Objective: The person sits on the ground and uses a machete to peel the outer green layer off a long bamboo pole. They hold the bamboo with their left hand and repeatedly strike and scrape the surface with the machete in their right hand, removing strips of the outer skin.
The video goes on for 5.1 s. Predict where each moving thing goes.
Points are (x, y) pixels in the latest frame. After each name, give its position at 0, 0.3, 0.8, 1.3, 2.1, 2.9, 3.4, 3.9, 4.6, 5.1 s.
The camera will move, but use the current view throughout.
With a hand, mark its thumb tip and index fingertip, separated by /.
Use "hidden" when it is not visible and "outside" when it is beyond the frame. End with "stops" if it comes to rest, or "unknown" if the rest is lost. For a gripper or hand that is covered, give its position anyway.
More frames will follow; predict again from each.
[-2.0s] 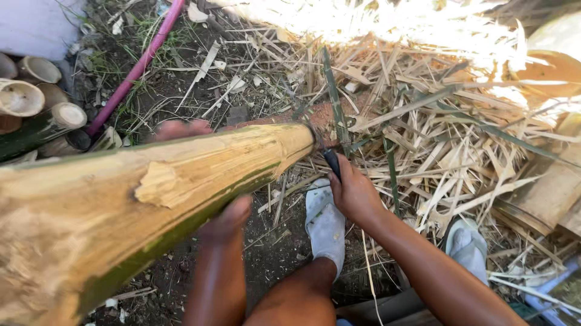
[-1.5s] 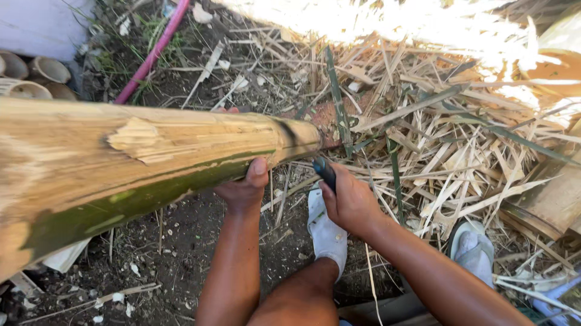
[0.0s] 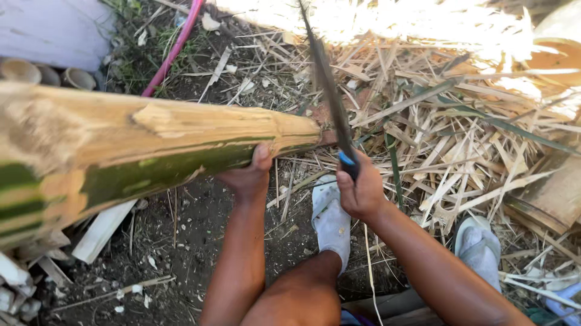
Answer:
long partly peeled green bamboo pole: (159, 145) (135, 126) (132, 120) (134, 119) (154, 155) (149, 149) (142, 157) (126, 157) (149, 118) (134, 118)
machete with black and blue handle: (332, 100) (326, 104) (347, 90) (373, 76) (317, 111) (309, 118) (306, 121) (301, 123) (319, 94) (336, 85)
left hand: (263, 148)/(221, 126) (265, 139)/(224, 123) (271, 138)/(228, 125) (272, 140)/(229, 122) (254, 177)/(219, 113) (231, 165)/(164, 129) (232, 180)/(188, 121) (241, 176)/(159, 134) (220, 147)/(178, 102) (235, 158)/(200, 99)
right hand: (340, 176)/(344, 171) (341, 164)/(347, 156) (348, 167)/(354, 160) (346, 168)/(352, 159) (346, 173)/(353, 164) (340, 170)/(350, 163) (336, 166)/(348, 163) (335, 169)/(345, 169) (344, 170)/(352, 154) (347, 171)/(351, 162)

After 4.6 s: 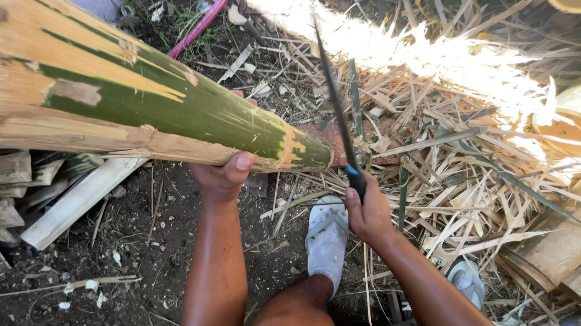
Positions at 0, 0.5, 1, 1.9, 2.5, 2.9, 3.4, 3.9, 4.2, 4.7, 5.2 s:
long partly peeled green bamboo pole: (172, 110) (159, 109) (165, 122) (168, 159) (170, 170) (164, 150) (143, 143) (141, 136) (155, 148) (155, 161) (146, 163)
machete with black and blue handle: (338, 110) (357, 105) (335, 134) (314, 132) (310, 135) (312, 137) (323, 125) (323, 117) (321, 145) (314, 137) (311, 147)
left hand: (247, 154)/(204, 98) (263, 169)/(231, 99) (260, 194)/(242, 103) (253, 216)/(260, 119) (273, 213)/(237, 136) (205, 200)/(187, 112) (216, 193)/(184, 108) (229, 198)/(204, 102) (225, 211)/(213, 117) (219, 214)/(210, 117) (238, 213)/(198, 128)
right hand: (352, 191)/(360, 175) (355, 192)/(359, 183) (346, 187)/(355, 177) (337, 186)/(346, 185) (338, 184)/(341, 191) (336, 187)/(344, 188) (348, 176)/(357, 174) (347, 180)/(353, 177) (344, 186)/(354, 184) (344, 191)/(353, 189) (343, 190)/(347, 199)

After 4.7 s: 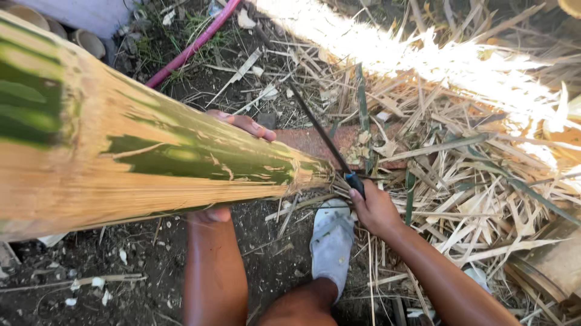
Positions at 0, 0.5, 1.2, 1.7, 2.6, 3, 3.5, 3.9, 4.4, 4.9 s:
long partly peeled green bamboo pole: (168, 154) (159, 155) (172, 171) (173, 185) (189, 193) (186, 190) (172, 189) (171, 189) (121, 206) (72, 36)
machete with black and blue handle: (323, 136) (320, 146) (339, 109) (352, 116) (326, 140) (322, 119) (336, 107) (322, 116) (341, 143) (427, 167)
left hand: (229, 209)/(223, 112) (247, 208)/(210, 123) (260, 207)/(192, 118) (241, 221)/(194, 121) (203, 249)/(136, 138) (202, 239)/(136, 145) (217, 232)/(156, 143) (225, 230)/(169, 140) (220, 241)/(181, 140) (281, 216)/(266, 159)
right hand: (352, 192)/(360, 190) (350, 191)/(355, 200) (362, 194)/(366, 179) (362, 197)/(365, 188) (344, 192)/(355, 194) (353, 197)/(358, 180) (356, 196)/(361, 184) (351, 197)/(357, 184) (361, 198)/(369, 198) (408, 227)/(403, 237)

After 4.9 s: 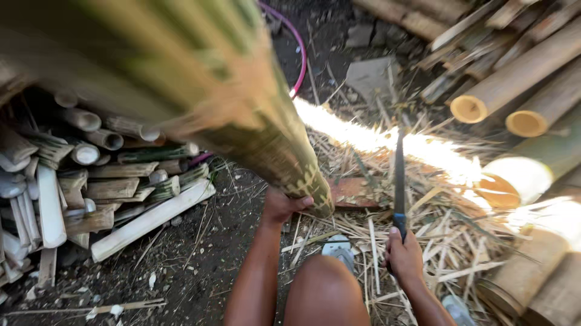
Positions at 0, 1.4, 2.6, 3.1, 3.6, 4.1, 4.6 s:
long partly peeled green bamboo pole: (222, 95) outside (273, 119) (289, 150) (264, 145) (246, 146) (267, 134)
machete with black and blue handle: (399, 186) outside (392, 196) (371, 206) (362, 180) (356, 178) (351, 176)
left hand: (311, 199)/(301, 168) (198, 127)/outside (232, 164)/(196, 61) (257, 187)/(243, 112) (256, 147)/(215, 113) (255, 157)/(203, 127) (273, 148)/(211, 114)
right hand: (393, 229)/(391, 239) outside (402, 251)/(412, 245) (387, 258)/(394, 250) (379, 216)/(362, 226) (375, 210)/(361, 223) (365, 206)/(353, 218)

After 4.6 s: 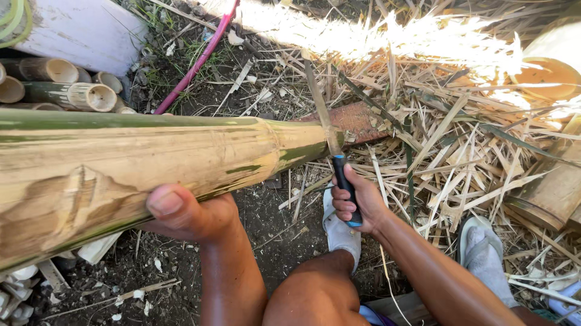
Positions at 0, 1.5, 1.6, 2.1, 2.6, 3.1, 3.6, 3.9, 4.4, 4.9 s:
long partly peeled green bamboo pole: (163, 163) (20, 124) (9, 124) outside outside outside (111, 168) (162, 166) (172, 114) (163, 103)
machete with black and blue handle: (330, 136) (292, 129) (296, 128) (282, 142) (275, 152) (170, 175) (339, 163) (315, 110) (383, 109) (498, 92)
left hand: (159, 198)/(81, 155) (142, 203)/(98, 136) (146, 202)/(106, 127) (136, 202)/(84, 137) (141, 211)/(82, 141) (181, 197)/(131, 139) (152, 233)/(71, 187) (185, 206)/(106, 182) (238, 146)/(134, 134) (229, 121)/(133, 106)
right hand: (350, 167)/(338, 183) (323, 170)/(306, 196) (329, 172)/(311, 196) (312, 182)/(294, 209) (305, 187)/(283, 218) (264, 238)/(224, 287) (353, 188)/(338, 204) (349, 183)/(331, 190) (370, 203)/(378, 184) (383, 208)/(386, 179)

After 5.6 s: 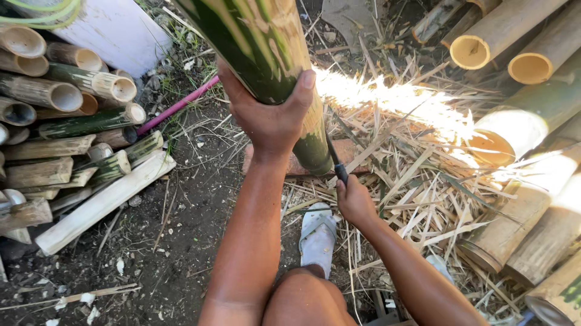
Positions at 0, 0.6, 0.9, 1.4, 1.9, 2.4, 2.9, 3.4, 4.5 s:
long partly peeled green bamboo pole: (263, 50) (255, 43) (256, 40) (265, 37) (269, 39) (272, 28) (269, 31) (270, 28) (248, 62)
machete with black and blue handle: (332, 152) (346, 115) (335, 155) (337, 150) (335, 156) (334, 157) (332, 158) (332, 157) (323, 141)
left hand: (305, 77)/(244, 50) (299, 70)/(232, 42) (303, 68)/(236, 38) (310, 67)/(237, 41) (313, 66)/(240, 32) (318, 73)/(247, 36) (313, 73)/(245, 35) (314, 71)/(240, 32) (305, 116)/(230, 80)
right hand: (338, 178)/(347, 181) (356, 172)/(356, 173) (350, 180)/(355, 179) (344, 177)/(354, 177) (345, 182)/(349, 178) (338, 184)/(344, 190) (340, 184)/(349, 188) (339, 180)/(350, 184) (332, 197)/(338, 204)

